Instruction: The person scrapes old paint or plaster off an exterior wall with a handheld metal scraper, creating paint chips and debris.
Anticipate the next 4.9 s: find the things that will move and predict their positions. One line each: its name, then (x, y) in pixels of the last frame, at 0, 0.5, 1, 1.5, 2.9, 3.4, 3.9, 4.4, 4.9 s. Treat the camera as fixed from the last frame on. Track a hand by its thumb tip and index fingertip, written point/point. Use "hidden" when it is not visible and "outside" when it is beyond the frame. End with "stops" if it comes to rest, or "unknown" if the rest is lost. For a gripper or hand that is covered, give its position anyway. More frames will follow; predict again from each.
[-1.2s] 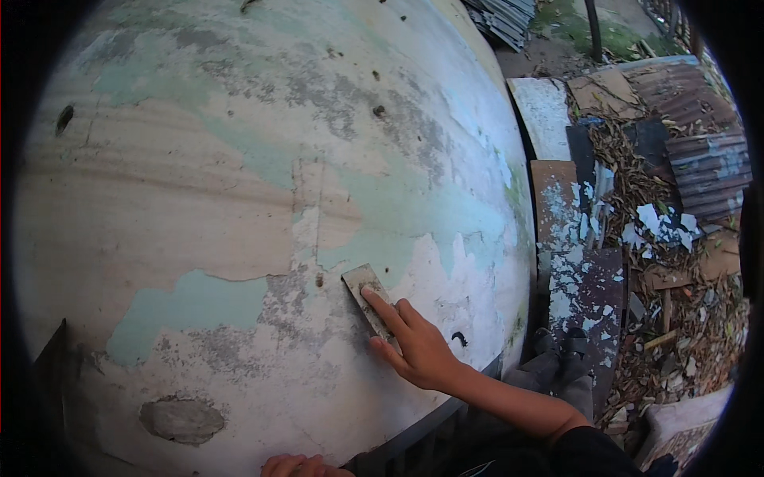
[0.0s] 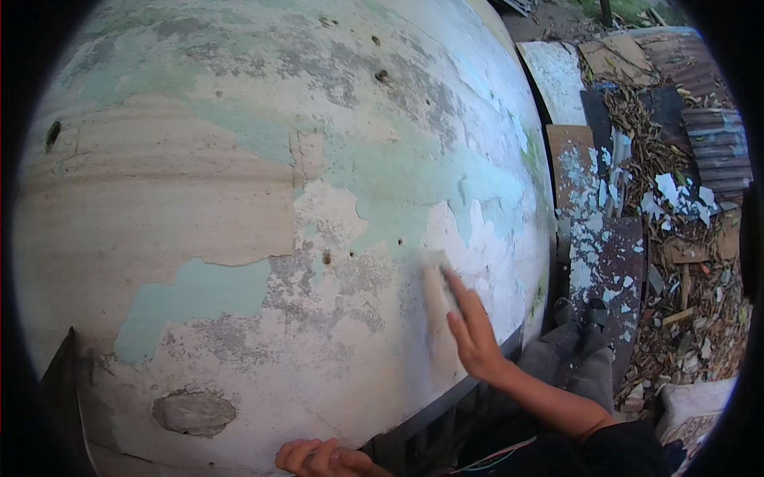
metal paint scraper: (439, 272) (427, 279) (415, 260) (385, 257) (372, 136) (455, 281) (481, 172) (479, 283) (480, 199)
right hand: (450, 317)/(453, 272) (436, 317)/(434, 279) (428, 303)/(424, 260) (404, 304)/(394, 256) (389, 167)/(387, 139) (463, 310)/(463, 281) (487, 182)/(487, 167) (490, 304)/(487, 285) (493, 213)/(490, 197)

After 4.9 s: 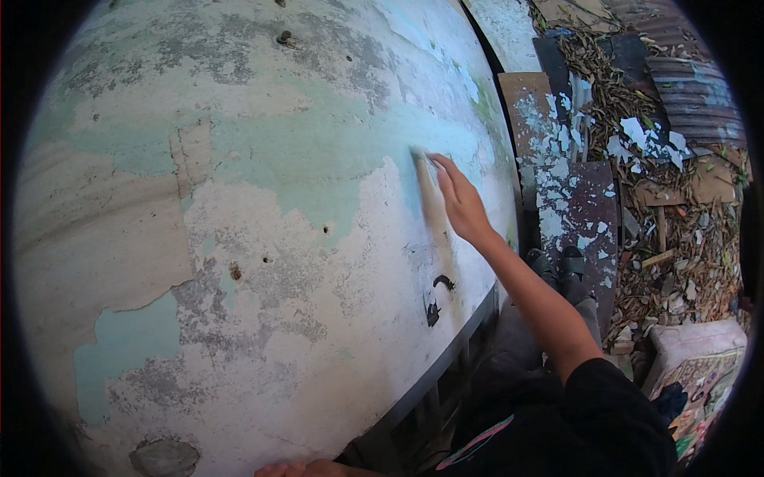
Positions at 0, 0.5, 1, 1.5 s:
metal paint scraper: (424, 159) (415, 212) (399, 230) (415, 213)
left hand: outside/(297, 467) (307, 476)/(295, 463) outside/(293, 465) outside/(296, 465)
right hand: (441, 173)/(436, 155) (427, 238)/(424, 210) (417, 257)/(410, 231) (433, 237)/(427, 213)

